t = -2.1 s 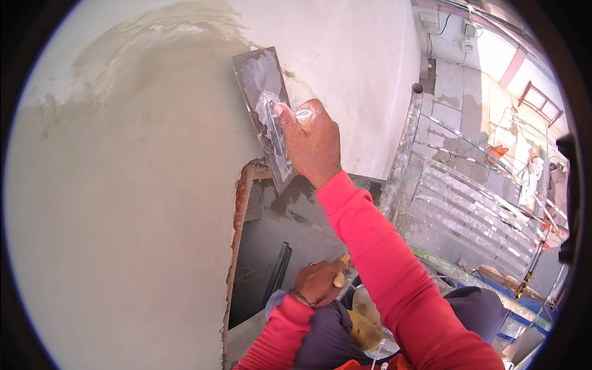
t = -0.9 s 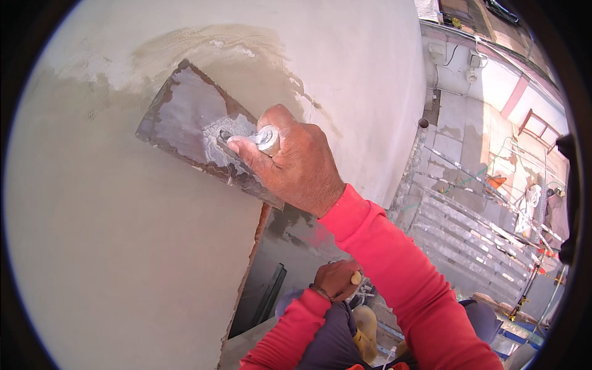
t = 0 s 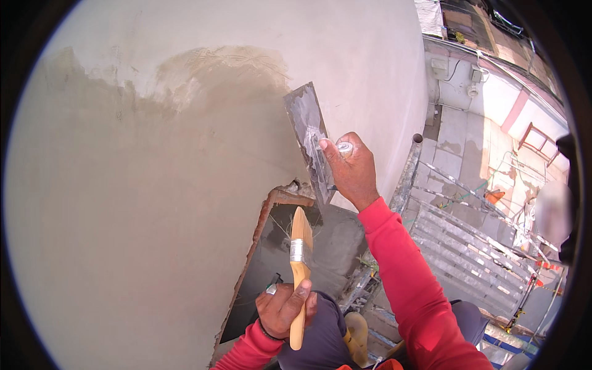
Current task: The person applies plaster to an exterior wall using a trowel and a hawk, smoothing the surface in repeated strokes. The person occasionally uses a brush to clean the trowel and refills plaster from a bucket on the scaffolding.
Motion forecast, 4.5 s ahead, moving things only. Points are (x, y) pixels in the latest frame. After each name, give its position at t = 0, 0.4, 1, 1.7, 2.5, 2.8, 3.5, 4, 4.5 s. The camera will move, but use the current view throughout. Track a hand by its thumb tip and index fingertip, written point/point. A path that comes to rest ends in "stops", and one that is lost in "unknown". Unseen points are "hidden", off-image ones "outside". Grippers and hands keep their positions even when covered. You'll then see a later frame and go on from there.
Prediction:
steel plastering trowel: (314, 145) (249, 120) (259, 111) (217, 120) (231, 230) (231, 206) hidden outside outside
wooden-handled paintbrush: (300, 264) (312, 273) (319, 269) (324, 266) (338, 289) (338, 277) (399, 255) (433, 259) (431, 260)
left hand: (311, 293)/(309, 277) (319, 294)/(315, 280) (324, 288)/(322, 276) (329, 285)/(328, 272) (341, 285)/(338, 278) (343, 280)/(343, 266) (393, 265)/(399, 256) (427, 265)/(432, 259) (425, 268)/(429, 261)
right hand: (322, 141)/(338, 154) (259, 117)/(278, 124) (269, 110)/(291, 107) (236, 128)/(260, 130) (238, 236)/(257, 223) (244, 216)/(265, 202) unknown

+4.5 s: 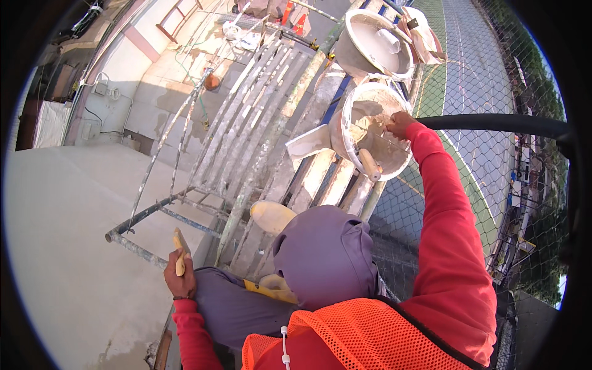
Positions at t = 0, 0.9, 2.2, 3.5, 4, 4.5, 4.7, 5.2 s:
steel plastering trowel: (381, 132) (108, 338) outside outside outside outside outside outside
wooden-handled paintbrush: (180, 250) (183, 270) hidden hidden hidden hidden hidden hidden
left hand: (187, 257)/(183, 250) (193, 273)/(185, 270) (206, 300)/(197, 299) (208, 301)/(200, 299) stops
right hand: (384, 127)/(394, 134) (105, 343)/(103, 324) outside outside outside outside outside outside

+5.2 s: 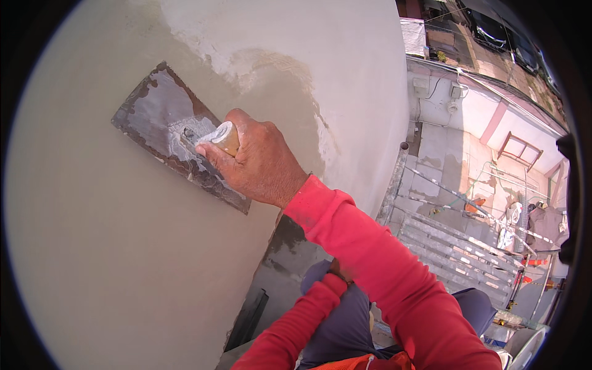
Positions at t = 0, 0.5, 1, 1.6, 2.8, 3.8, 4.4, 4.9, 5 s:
steel plastering trowel: (183, 137) (406, 123) (367, 142) (235, 137) (179, 113) (189, 81) (216, 132) (246, 170) (253, 178)
wooden-handled paintbrush: hidden (325, 192) (264, 174) (341, 267) (338, 242) stops
left hand: (365, 264)/(364, 251) (335, 213)/(327, 196) (276, 186)/(260, 174) (346, 261)/(344, 251) (345, 256)/(341, 245) stops
right hand: (207, 150)/(234, 142) (411, 128)/(416, 139) (375, 154)/(384, 162) (244, 145)/(264, 144) (195, 98)/(214, 85) (206, 70)/(230, 57) (234, 123)/(245, 109) (258, 165)/(273, 158) (261, 168)/(276, 160)

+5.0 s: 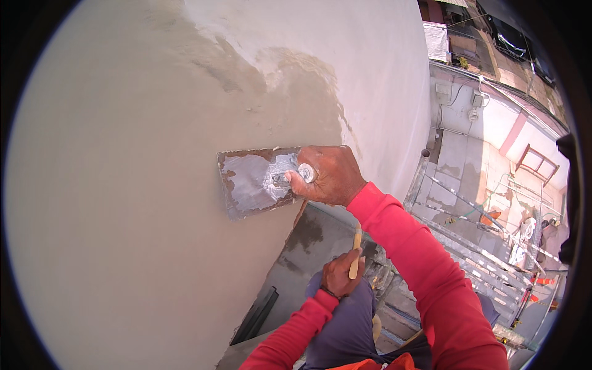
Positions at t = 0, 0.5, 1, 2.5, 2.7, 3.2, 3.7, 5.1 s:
steel plastering trowel: (276, 179) (272, 189) (236, 187) (254, 222) (396, 184) (425, 208) (431, 215) (425, 214)
wooden-handled paintbrush: (356, 250) (357, 260) hidden (362, 236) (343, 244) (408, 219) (386, 209) (410, 207)
left hand: (361, 260)/(359, 251) (364, 260)/(360, 251) (360, 268)/(357, 261) (358, 264)/(356, 254) (351, 257)/(349, 247) (404, 236)/(410, 226) (390, 211)/(389, 204) (409, 223)/(414, 212)
right hand: (284, 170)/(300, 163) (287, 181)/(304, 178) (257, 183)/(278, 185) (276, 222)/(293, 213) (407, 176)/(393, 180) (439, 197)/(420, 194) (441, 208)/(427, 202) (436, 205)/(420, 203)

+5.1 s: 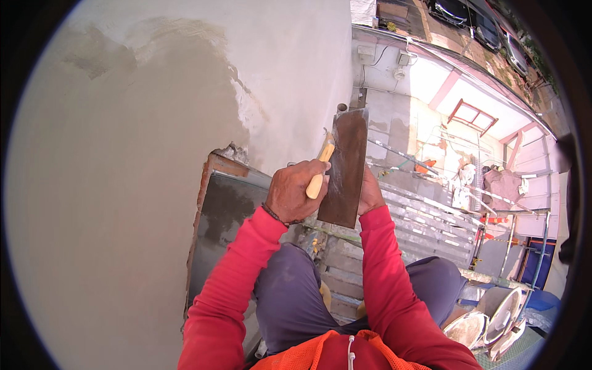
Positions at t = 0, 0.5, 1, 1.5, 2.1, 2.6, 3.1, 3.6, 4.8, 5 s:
steel plastering trowel: (346, 168) (271, 128) (152, 149) (159, 126) (176, 102) (84, 181) (111, 167) (79, 125) (146, 103) (152, 118)
wooden-handled paintbrush: (323, 162) (295, 219) (285, 243) (285, 245) (291, 238) hidden hidden hidden (306, 215) (308, 222)
left hand: (325, 179)/(328, 167) (296, 230)/(295, 219) (298, 241)/(295, 228) (298, 243)/(295, 229) (299, 240)/(299, 226) unknown
right hand: (357, 157)/(338, 157) (285, 134)/(294, 141) (164, 152)/(188, 147) (167, 126)/(188, 131) (178, 98)/(200, 106) (98, 180)/(122, 162) (124, 170)/(150, 157) (90, 128)/(118, 124) (153, 95)/(186, 79) (161, 117)/(191, 103)

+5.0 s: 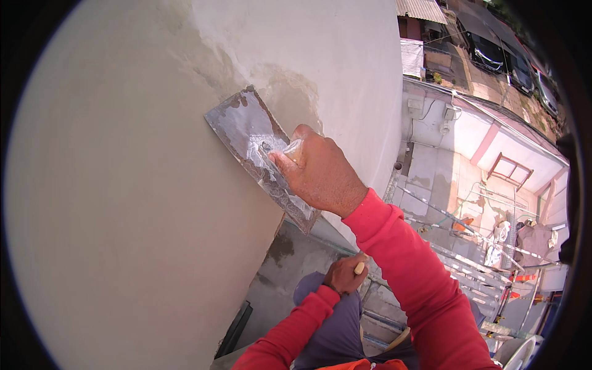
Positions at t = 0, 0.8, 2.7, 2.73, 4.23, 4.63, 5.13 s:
steel plastering trowel: (263, 153) (259, 151) (230, 162) (221, 156) (429, 332) (325, 266) (235, 196)
wooden-handled paintbrush: (361, 265) (362, 260) outside outside (228, 118) (50, 248) outside
left hand: (366, 268)/(364, 261) (366, 268)/(365, 260) outside outside (243, 139)/(238, 121) (48, 313)/(32, 270) outside
right hand: (274, 155)/(297, 149) (273, 153)/(297, 135) (244, 156)/(249, 184) (233, 152)/(241, 180) (442, 307)/(440, 324) (340, 257)/(343, 278) (249, 184)/(249, 207)

